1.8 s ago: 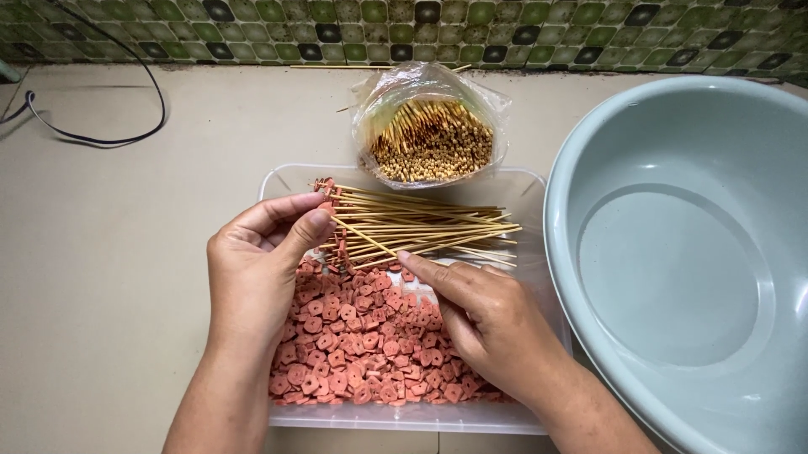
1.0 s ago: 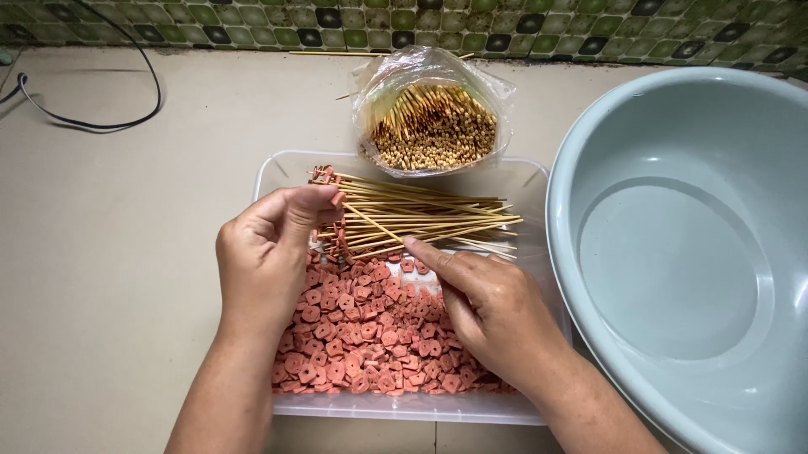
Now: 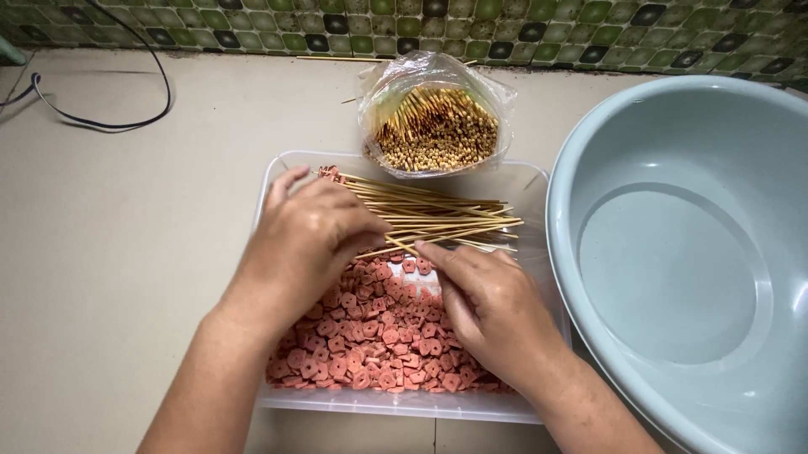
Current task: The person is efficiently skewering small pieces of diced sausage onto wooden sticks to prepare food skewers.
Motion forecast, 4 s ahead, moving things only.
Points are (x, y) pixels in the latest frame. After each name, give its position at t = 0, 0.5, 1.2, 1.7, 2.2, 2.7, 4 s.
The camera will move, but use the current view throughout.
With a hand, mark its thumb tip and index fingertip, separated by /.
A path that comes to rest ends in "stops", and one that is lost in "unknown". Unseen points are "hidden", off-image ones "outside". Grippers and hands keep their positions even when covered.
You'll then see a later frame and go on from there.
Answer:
wooden skewer: hidden hidden hidden hidden (432, 155) (398, 177) (415, 254)
left hand: (382, 248)/(386, 232) (394, 189)/(384, 196) (433, 168)/(396, 163) (407, 126)/(403, 141) (469, 210)/(461, 215) (365, 268)/(397, 250) (440, 332)/(419, 299)
right hand: (448, 282)/(418, 244) (463, 266)/(435, 237) (459, 269)/(433, 247) (458, 275)/(430, 254) (469, 275)/(438, 229) (460, 281)/(431, 239) (456, 287)/(426, 249)

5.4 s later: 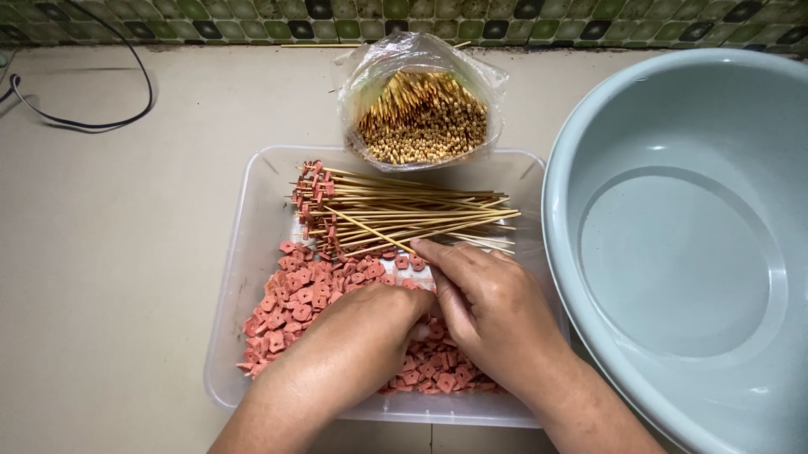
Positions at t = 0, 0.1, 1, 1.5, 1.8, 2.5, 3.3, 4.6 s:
left hand: (410, 332)/(407, 340) (400, 331)/(406, 340) (409, 358)/(430, 360) (403, 346)/(417, 356) (427, 311)/(435, 312) (355, 221)/(360, 197) (328, 196)/(327, 177) (337, 202)/(328, 174)

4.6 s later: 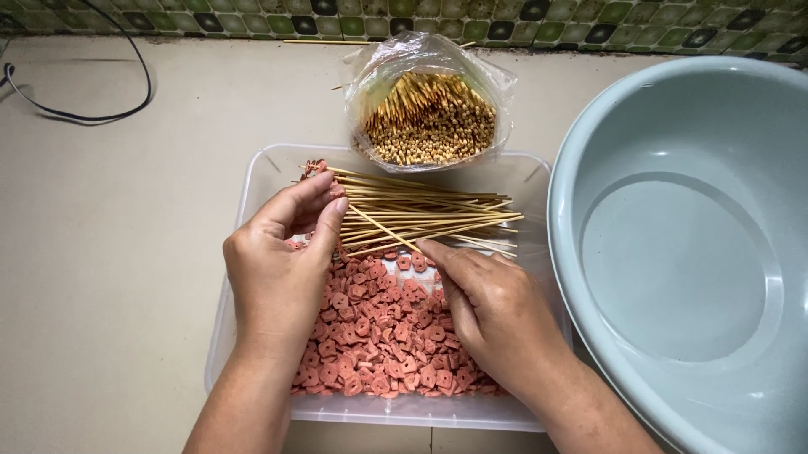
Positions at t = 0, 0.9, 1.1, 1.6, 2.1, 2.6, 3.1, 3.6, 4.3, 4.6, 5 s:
wooden skewer: (414, 248) (418, 245) (420, 244) (423, 204) hidden hidden hidden hidden hidden hidden hidden
wooden skewer: hidden hidden hidden hidden hidden hidden hidden (440, 211) (370, 312) (417, 307) (396, 253)
left hand: (340, 203)/(331, 174) (348, 203)/(344, 185) (354, 209)/(324, 165) (391, 201)/(390, 194) (380, 181)/(381, 202) (383, 107)/(378, 131) (373, 86)/(381, 118) (464, 141)/(450, 152) (357, 348)/(367, 340) (354, 307)/(363, 324) (337, 255)/(301, 195)
right hand: (451, 281)/(421, 239) (446, 275)/(425, 240) (473, 284)/(427, 238) (464, 265)/(449, 213) (460, 270)/(441, 221) (458, 274)/(438, 225) (460, 269)/(438, 222) (470, 268)/(445, 223) (458, 274)/(441, 229) (400, 327)/(388, 284) (443, 284)/(418, 250)

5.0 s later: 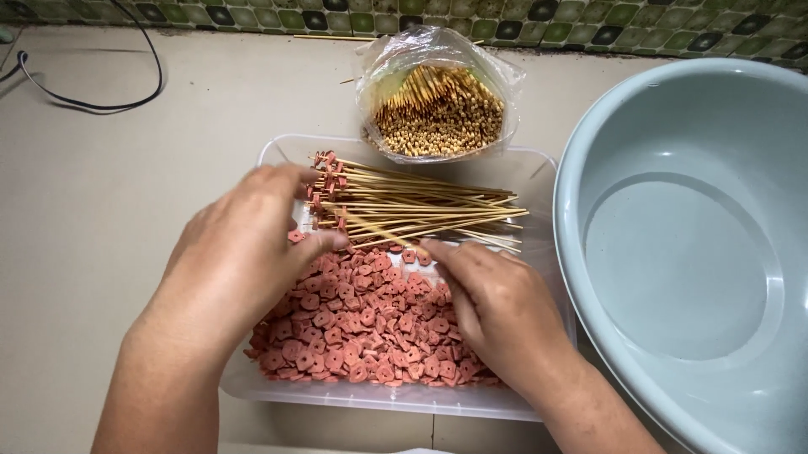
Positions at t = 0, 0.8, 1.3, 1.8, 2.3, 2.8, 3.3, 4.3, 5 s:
wooden skewer: (404, 243) (424, 233) (424, 237) (429, 235) (428, 234) (428, 228) (410, 231) (414, 236) (420, 233)
left hand: (347, 243)/(313, 185) (449, 361)/(451, 311) (452, 343)/(452, 326) (455, 306)/(451, 305) (432, 319)/(449, 323) (438, 306)/(445, 307) (364, 193)/(372, 175) (363, 191)/(361, 174) (374, 191)/(372, 178)
right hand: (449, 275)/(425, 240) (454, 263)/(437, 232) (455, 264)/(438, 236) (457, 263)/(442, 233) (457, 265)/(442, 234) (458, 263)/(441, 228) (449, 279)/(417, 227) (458, 283)/(419, 228) (460, 278)/(423, 223)

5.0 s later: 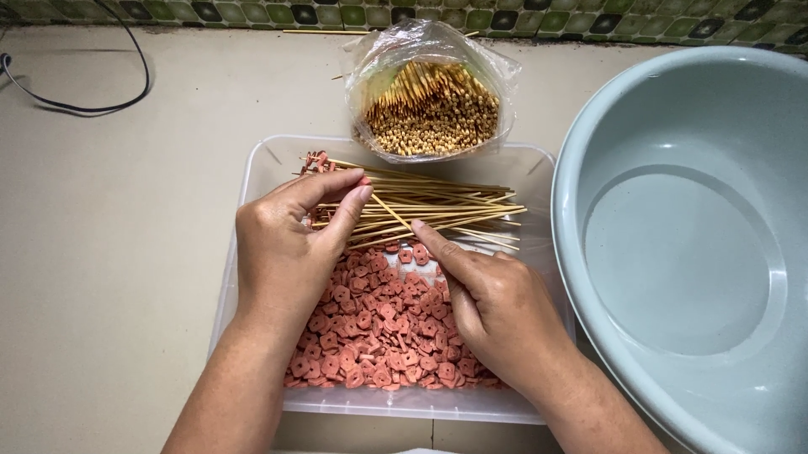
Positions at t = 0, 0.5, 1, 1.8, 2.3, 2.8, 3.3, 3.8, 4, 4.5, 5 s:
wooden skewer: (413, 231) (410, 234) (428, 180) hidden hidden hidden hidden hidden hidden hidden hidden
left hand: (365, 189)/(363, 175) (399, 234)/(389, 179) (345, 195)/(369, 161) (403, 155)/(359, 153) (408, 112)/(392, 112) (405, 86)/(396, 113) (425, 100)/(409, 87) (411, 85)/(402, 103) (414, 88)/(401, 97) (430, 101)/(430, 100) (373, 138)/(373, 113)
right hand: (455, 277)/(416, 220) (451, 278)/(411, 223) (456, 267)/(435, 218) (449, 269)/(425, 229) (449, 276)/(422, 240) (448, 280)/(418, 246) stops

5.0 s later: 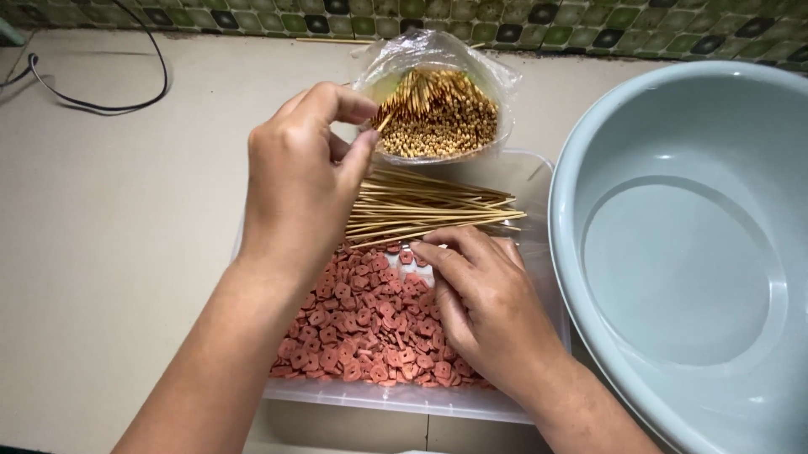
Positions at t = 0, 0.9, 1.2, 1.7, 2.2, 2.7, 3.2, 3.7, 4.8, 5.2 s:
wooden skewer: (384, 122) (407, 225) (418, 280) (407, 251) (410, 256) (406, 257) (402, 250) (398, 242) (402, 243) (408, 242)
left hand: (373, 139)/(373, 115) (344, 298)/(333, 301) (357, 297)/(342, 310) (373, 284)/(377, 279) (385, 351)/(383, 316) (377, 349)/(384, 339) (377, 281)/(387, 287) (329, 194)/(338, 192) (325, 193)/(327, 192) (332, 196)/(335, 191)
right hand: (443, 281)/(415, 248) (456, 263)/(427, 229) (397, 300)/(397, 251) (454, 283)/(423, 243) (446, 284)/(420, 247) (438, 280)/(414, 248) (441, 284)/(415, 243) (463, 298)/(405, 233) (459, 290)/(410, 233) (451, 281)/(414, 232)

